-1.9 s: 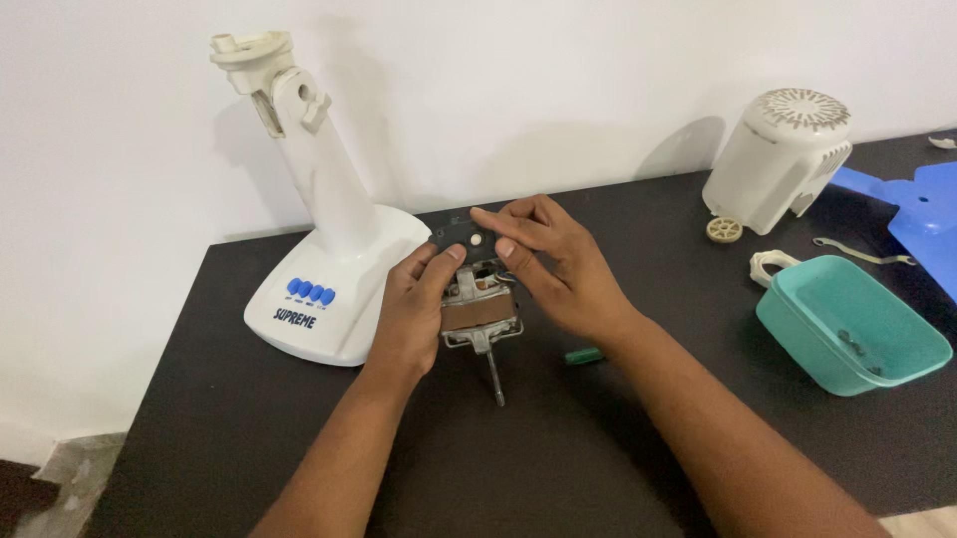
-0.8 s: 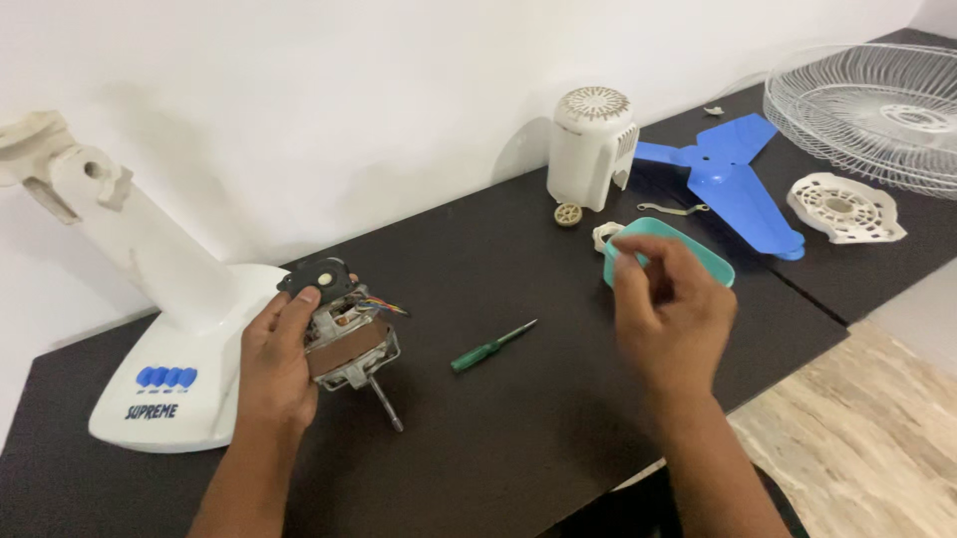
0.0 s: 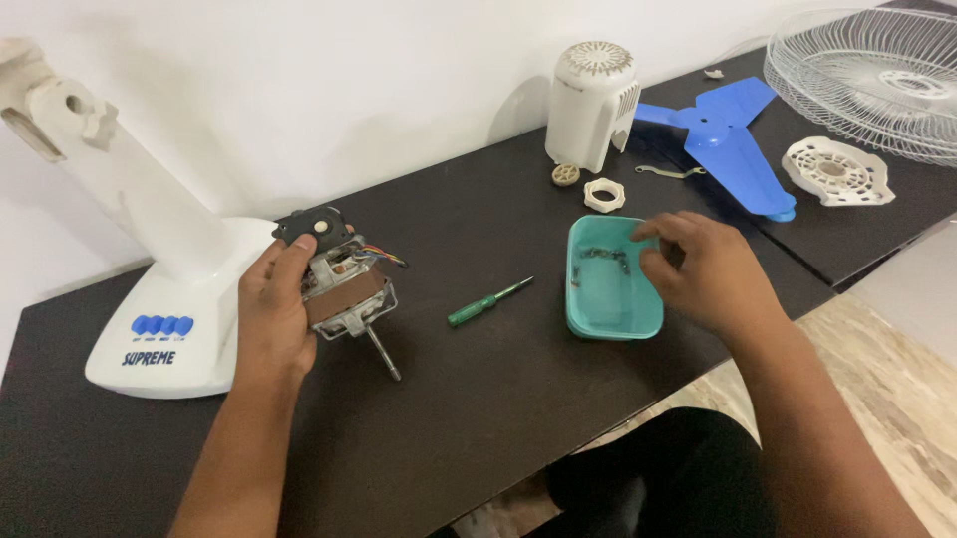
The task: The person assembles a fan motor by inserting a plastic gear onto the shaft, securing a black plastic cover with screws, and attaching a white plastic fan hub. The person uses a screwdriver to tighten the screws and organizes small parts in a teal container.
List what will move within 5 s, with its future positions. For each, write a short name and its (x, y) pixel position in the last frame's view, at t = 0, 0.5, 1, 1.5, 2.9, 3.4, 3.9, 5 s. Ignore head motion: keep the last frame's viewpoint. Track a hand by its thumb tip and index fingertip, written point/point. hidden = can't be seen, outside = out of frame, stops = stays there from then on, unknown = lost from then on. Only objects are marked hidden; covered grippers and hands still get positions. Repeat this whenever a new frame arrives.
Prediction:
fan motor with black cover: (342, 284) (344, 281) (335, 290) (338, 292) (358, 311) (351, 308) (362, 307) (343, 309)
teal plastic container: (613, 278) (565, 300) (541, 334) (557, 352) stops
left hand: (306, 240)/(325, 236) (308, 239)/(326, 237) (298, 244)/(321, 233) (301, 251)/(319, 234) (325, 283)/(355, 267) (341, 311)/(347, 272) (346, 312)/(347, 261) (310, 270)/(328, 259)
right hand: (645, 259)/(637, 236) (579, 267)/(570, 237) (544, 297)/(545, 282) (618, 268)/(620, 272) (602, 307)/(609, 304) (605, 305)/(613, 303) (599, 304)/(610, 301) (495, 330)/(497, 321)

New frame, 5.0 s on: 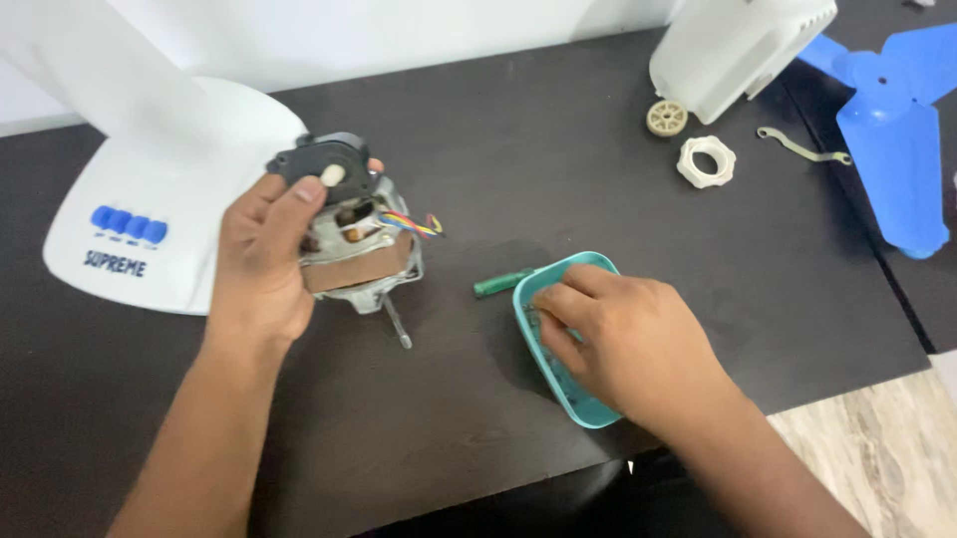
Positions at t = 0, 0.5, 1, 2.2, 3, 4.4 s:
fan motor with black cover: (354, 242) (363, 241) (363, 242) (363, 240) (373, 239) (376, 245)
green screwdriver: (508, 281) (508, 281) (508, 281) (508, 281) (508, 281) (590, 287)
small metal screw: hidden hidden (520, 281) (374, 190) hidden hidden
left hand: (317, 185)/(344, 168) (329, 178)/(357, 175) (330, 189)/(363, 171) (334, 185)/(363, 168) (335, 184)/(365, 165) (342, 187)/(369, 160)
right hand: (536, 316)/(541, 305) (557, 325)/(540, 313) (532, 300)/(538, 285) (385, 192)/(393, 191) (414, 219)/(449, 190) (530, 302)/(585, 290)

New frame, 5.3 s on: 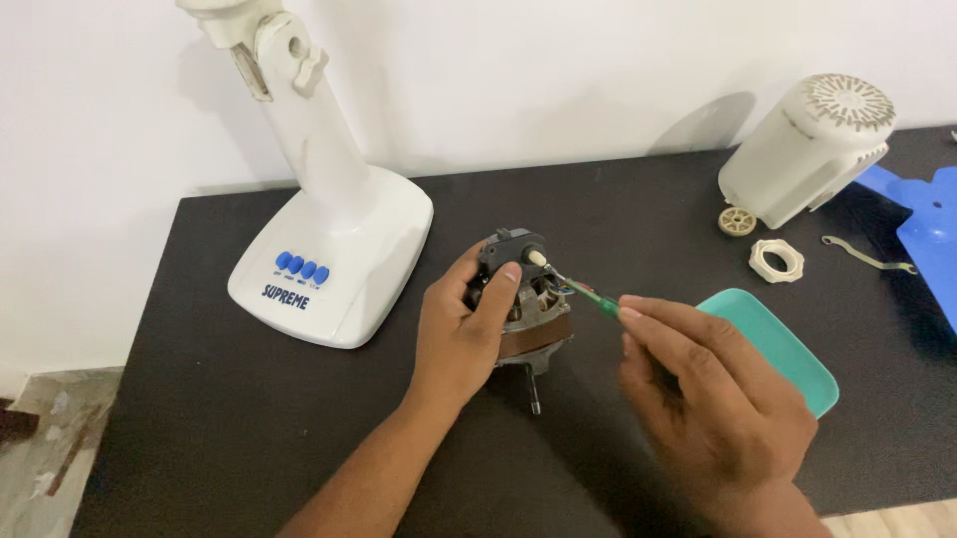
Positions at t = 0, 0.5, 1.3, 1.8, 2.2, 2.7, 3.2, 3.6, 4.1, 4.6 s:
fan motor with black cover: (528, 311) (531, 311) (531, 311) (535, 312) (532, 311) (533, 311) (534, 312) (534, 314) (538, 323) (528, 331)
green screwdriver: (601, 302) (598, 301) (609, 305) (613, 300) (613, 296) (617, 289) (623, 293) (593, 282) (617, 289) (619, 317)
left hand: (514, 269)/(524, 249) (517, 271)/(524, 252) (519, 269)/(526, 250) (524, 270)/(529, 256) (521, 268)/(530, 252) (520, 269)/(527, 247) (522, 271)/(528, 248) (524, 275)/(531, 255) (537, 285)/(528, 245) (538, 303)/(528, 251)
right hand: (623, 329)/(632, 312) (617, 327)/(626, 306) (613, 333)/(627, 302) (618, 324)/(642, 296) (606, 324)/(632, 283) (612, 310)/(639, 274) (620, 312)/(649, 270) (610, 301)/(653, 295) (603, 307)/(632, 282) (614, 335)/(627, 305)

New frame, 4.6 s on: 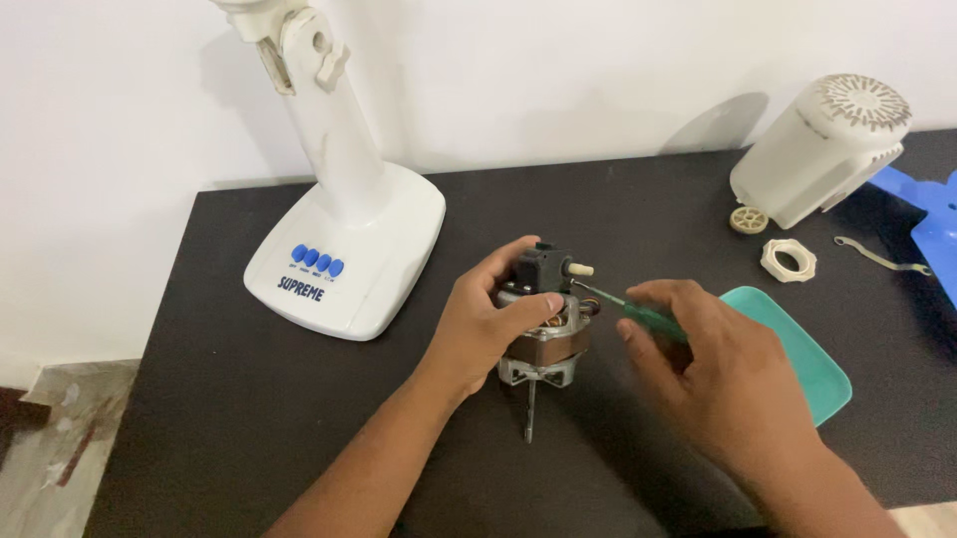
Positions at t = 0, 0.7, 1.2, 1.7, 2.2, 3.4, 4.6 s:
fan motor with black cover: (544, 326) (540, 335) (541, 342) (546, 347) (547, 354) (553, 352) (545, 340)
green screwdriver: (637, 312) (643, 318) (634, 323) (636, 326) (647, 338) (640, 380) (591, 419)
left hand: (556, 297)/(545, 247) (554, 309)/(553, 254) (546, 318)/(565, 261) (549, 326)/(568, 266) (547, 338)/(571, 274) (547, 329)/(576, 266) (533, 315)/(547, 261)
right hand: (632, 330)/(645, 301) (639, 331)/(654, 316) (650, 336)/(666, 310) (651, 345)/(671, 330) (650, 350)/(676, 349) (646, 402)/(659, 376) (908, 352)/(907, 361)

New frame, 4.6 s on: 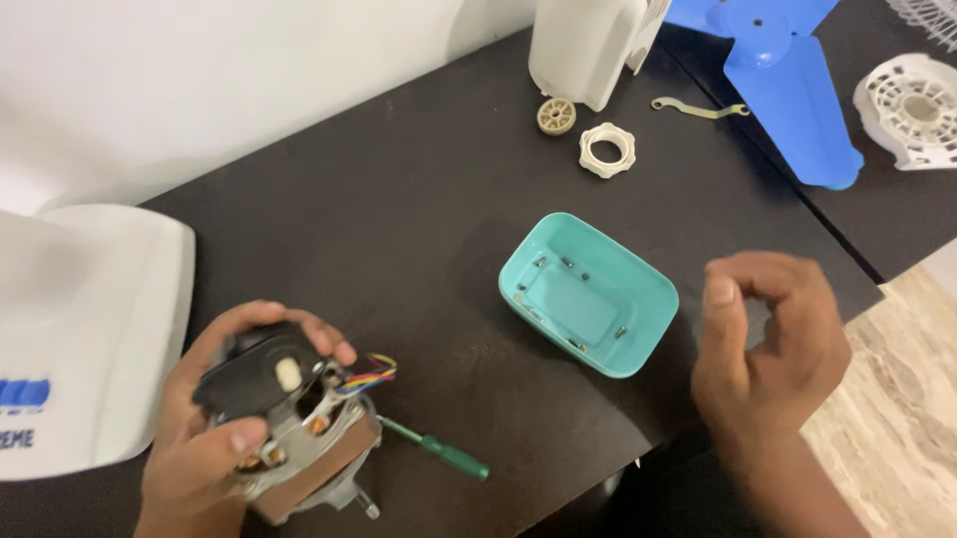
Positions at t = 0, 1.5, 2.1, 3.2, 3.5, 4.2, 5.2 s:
fan motor with black cover: (299, 433) (332, 441) (290, 438) (312, 449) (310, 446) (307, 458) (303, 464)
small metal screw: hidden hidden hidden hidden (496, 326) (228, 402) hidden
left hand: (254, 422)/(284, 315) (209, 429)/(221, 390) (205, 437)/(230, 392) (279, 439)/(319, 325) stops
right hand: (720, 269)/(723, 279) (702, 273)/(691, 269) (693, 280)/(683, 273) (570, 335)/(547, 317) (522, 328)/(508, 297) (256, 415)/(244, 393) (241, 426)/(233, 404)

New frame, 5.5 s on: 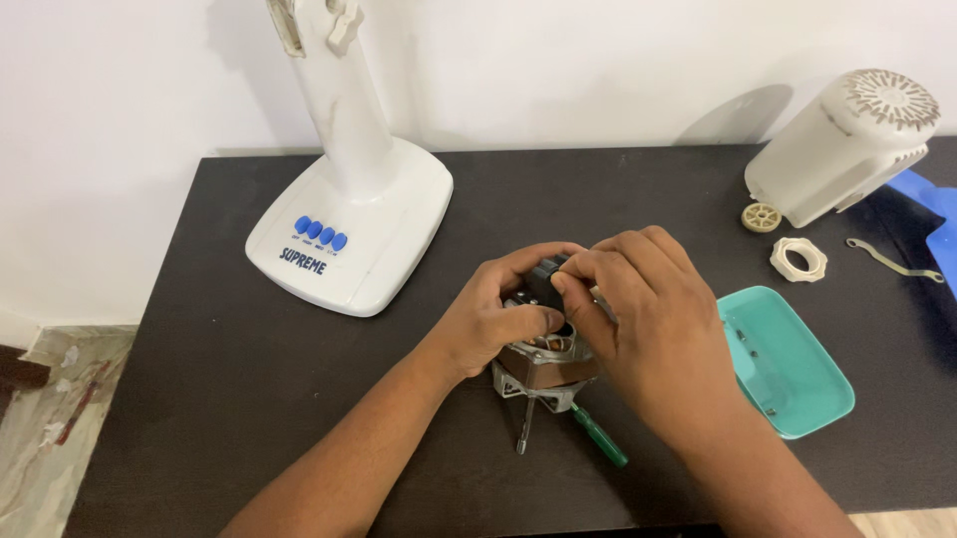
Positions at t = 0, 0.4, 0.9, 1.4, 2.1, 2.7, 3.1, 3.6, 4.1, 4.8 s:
green screwdriver: (597, 432) (597, 432) (597, 432) (597, 432) (597, 432) (597, 432) (597, 432) (578, 421) (691, 350) (656, 310)
right hand: (559, 281)/(581, 273) (555, 278)/(581, 275) (570, 292)/(574, 270) (566, 294)/(577, 271) (571, 290)/(575, 269) (575, 286)/(581, 270) (613, 284)/(613, 279) (594, 445)/(601, 415) (707, 373)/(718, 342) (673, 336)/(670, 299)

